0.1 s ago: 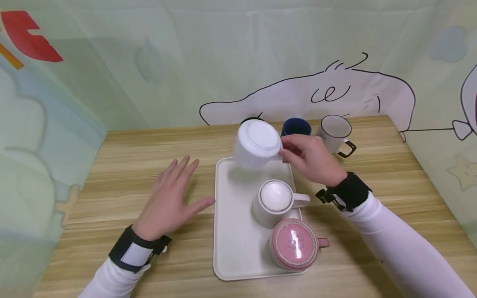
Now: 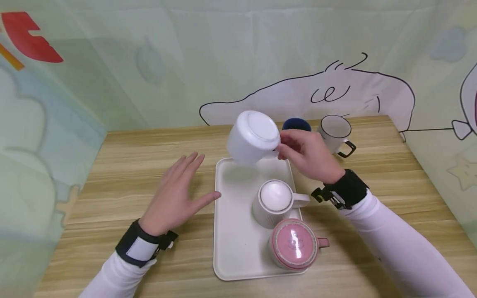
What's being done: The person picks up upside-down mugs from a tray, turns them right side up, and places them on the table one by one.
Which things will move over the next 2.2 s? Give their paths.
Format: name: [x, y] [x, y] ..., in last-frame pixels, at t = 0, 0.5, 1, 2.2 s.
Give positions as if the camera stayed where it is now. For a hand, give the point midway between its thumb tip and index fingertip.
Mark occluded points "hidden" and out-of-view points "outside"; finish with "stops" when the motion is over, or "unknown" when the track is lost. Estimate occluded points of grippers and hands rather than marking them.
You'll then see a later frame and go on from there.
small smooth white mug: [253, 137] [248, 113] [257, 109] [254, 116]
left hand: [203, 174] [225, 153] [237, 143] [222, 144]
right hand: [264, 145] [257, 131] [248, 131] [246, 147]

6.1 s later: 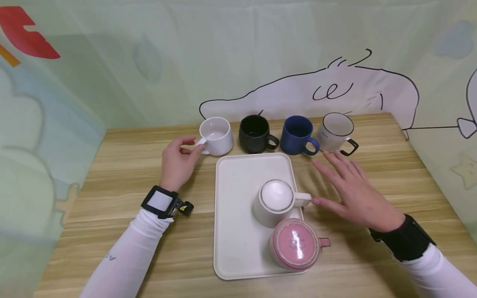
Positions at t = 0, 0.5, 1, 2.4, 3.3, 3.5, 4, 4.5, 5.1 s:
tall ribbed white mug: [274, 202] [274, 202] [274, 202] [274, 202] [274, 201] [274, 198] [271, 186] [267, 167] [263, 141]
left hand: [191, 143] [185, 142] [188, 155] [198, 197] unknown

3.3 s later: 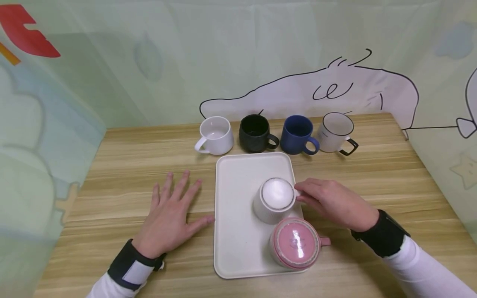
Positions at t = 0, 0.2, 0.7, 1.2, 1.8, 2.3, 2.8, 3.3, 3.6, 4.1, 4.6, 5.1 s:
tall ribbed white mug: [274, 200] [274, 197] [271, 186] [268, 166] [263, 140] [266, 124] [269, 120] [267, 124] [265, 125] [252, 126] [222, 121] [182, 121]
right hand: [285, 196] [285, 194] [284, 182] [285, 167] [278, 150] [270, 142] [267, 142] [263, 145] [260, 148] [264, 153] [277, 157] [294, 156]

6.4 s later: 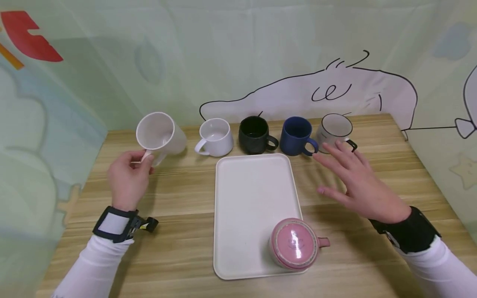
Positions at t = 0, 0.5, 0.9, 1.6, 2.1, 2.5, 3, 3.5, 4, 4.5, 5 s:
tall ribbed white mug: [161, 135] [169, 138] [173, 138] stops
left hand: [143, 155] [149, 153] [153, 150] [155, 149] [154, 149] [152, 150] [153, 153] [174, 168] [194, 191] [202, 201] [204, 203]

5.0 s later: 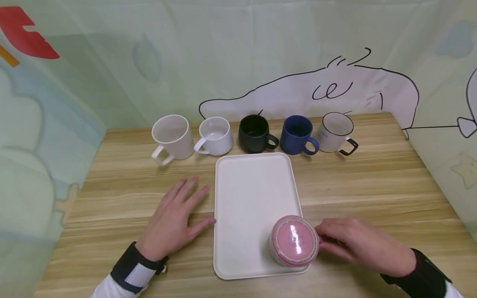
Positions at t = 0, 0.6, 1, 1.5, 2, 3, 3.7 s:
pink ghost-patterned mug: [294, 241] [291, 233] [289, 210] [286, 176] [278, 149] [276, 138] [268, 139]
left hand: [204, 202] [206, 202] [213, 202] [232, 198] [251, 181] [247, 171] [238, 171]
right hand: [303, 242] [300, 233] [302, 215] [297, 183] [281, 164] [268, 162] [261, 168]

